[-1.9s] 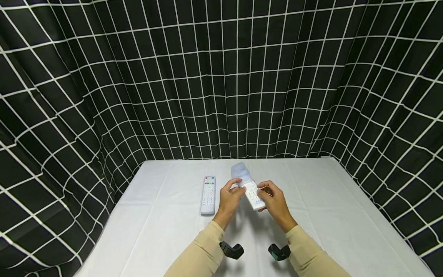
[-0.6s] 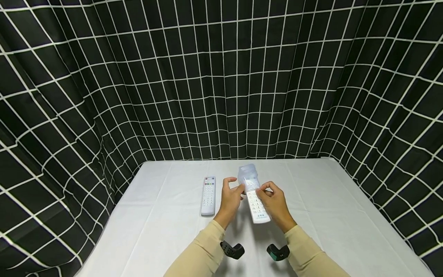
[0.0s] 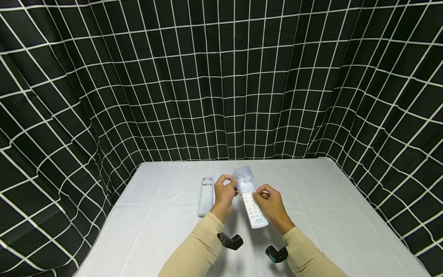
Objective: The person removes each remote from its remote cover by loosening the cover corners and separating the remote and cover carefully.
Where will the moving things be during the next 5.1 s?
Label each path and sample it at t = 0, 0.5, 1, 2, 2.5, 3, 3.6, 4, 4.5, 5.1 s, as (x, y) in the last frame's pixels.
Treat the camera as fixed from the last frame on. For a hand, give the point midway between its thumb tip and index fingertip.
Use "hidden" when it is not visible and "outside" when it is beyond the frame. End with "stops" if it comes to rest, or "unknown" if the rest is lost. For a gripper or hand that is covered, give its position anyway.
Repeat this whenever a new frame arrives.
white remote control: (253, 206) (252, 207) (252, 208) (251, 210) (252, 210) (252, 210) (252, 211) (253, 214) stops
translucent silicone remote cover: (244, 179) (243, 179) (242, 178) (240, 176) (238, 175) (238, 175) (236, 176) (236, 176) (235, 177) (232, 177)
left hand: (240, 180) (239, 179) (238, 178) (236, 177) (236, 176) (234, 176) (234, 175) (233, 176) stops
right hand: (259, 195) (259, 197) (259, 198) (259, 201) (259, 202) (259, 203) (259, 206) (260, 207) (260, 210) (262, 212)

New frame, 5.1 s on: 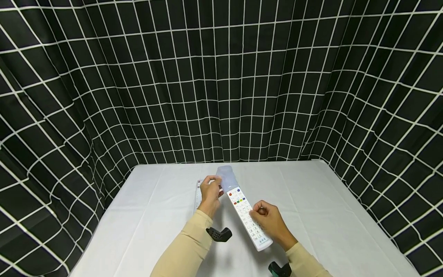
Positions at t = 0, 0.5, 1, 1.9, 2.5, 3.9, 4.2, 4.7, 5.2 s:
white remote control: (249, 218) (254, 211) (260, 206) (265, 203) (266, 206) (268, 213) stops
translucent silicone remote cover: (227, 178) (227, 183) (231, 188) (232, 193) (233, 195) (232, 197) stops
left hand: (225, 178) (226, 181) (229, 187) (230, 192) (231, 193) stops
right hand: (256, 213) (262, 207) (268, 203) (273, 199) (274, 202) (275, 208) stops

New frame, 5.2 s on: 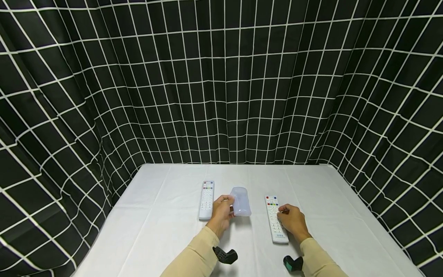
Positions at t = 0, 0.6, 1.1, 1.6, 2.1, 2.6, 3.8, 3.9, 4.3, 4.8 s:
translucent silicone remote cover: (240, 202) (245, 201) (247, 205) (245, 209) (244, 209) (240, 211) stops
left hand: (239, 199) (244, 198) (246, 202) (243, 207) (240, 209) (238, 207) (224, 181) (222, 180) (216, 180) (209, 181)
right hand: (284, 213) (284, 214) (284, 214) (284, 213) (284, 213) (285, 212) (273, 185) (271, 185) (265, 184) (254, 184)

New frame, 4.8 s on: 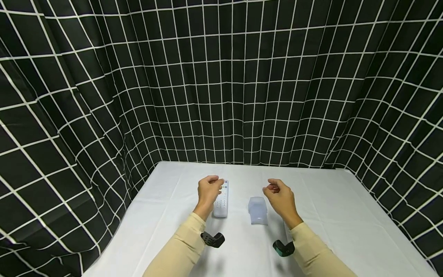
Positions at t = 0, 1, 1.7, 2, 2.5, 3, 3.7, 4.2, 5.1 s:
left hand: (226, 179) (216, 185) (215, 192) (214, 197) (214, 202) (214, 204) (218, 208) (219, 212) (218, 206)
right hand: (270, 185) (253, 188) (246, 195) (242, 198) (237, 204) (235, 207) (232, 211) (230, 213) (229, 205)

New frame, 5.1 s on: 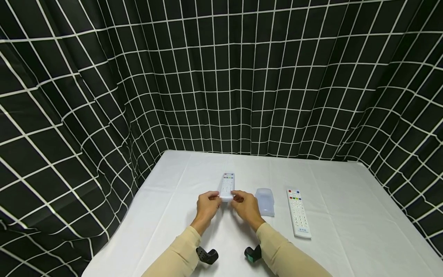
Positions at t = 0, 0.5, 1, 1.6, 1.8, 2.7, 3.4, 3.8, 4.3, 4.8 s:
white remote in translucent cover: (227, 187) (228, 186) (227, 187) (227, 185) (227, 185) (228, 188) (229, 190) (229, 196) (228, 199) (227, 200)
left hand: (224, 198) (227, 194) (228, 188) (228, 183) (228, 181) (230, 184) (230, 185) (230, 187) (228, 189) (226, 192)
right hand: (235, 197) (235, 193) (236, 188) (238, 183) (238, 184) (238, 184) (239, 184) (239, 186) (238, 188) (238, 194)

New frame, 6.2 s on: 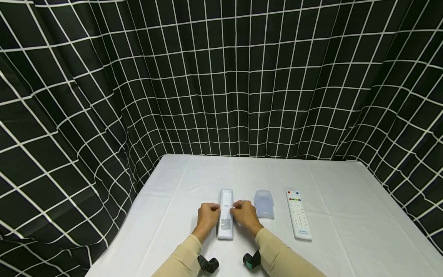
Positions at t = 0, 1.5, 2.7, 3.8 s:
white remote in translucent cover: (226, 214) (225, 213) (226, 208) (226, 202)
left hand: (225, 208) (224, 203) (226, 190) (225, 182)
right hand: (236, 208) (235, 205) (235, 189) (235, 182)

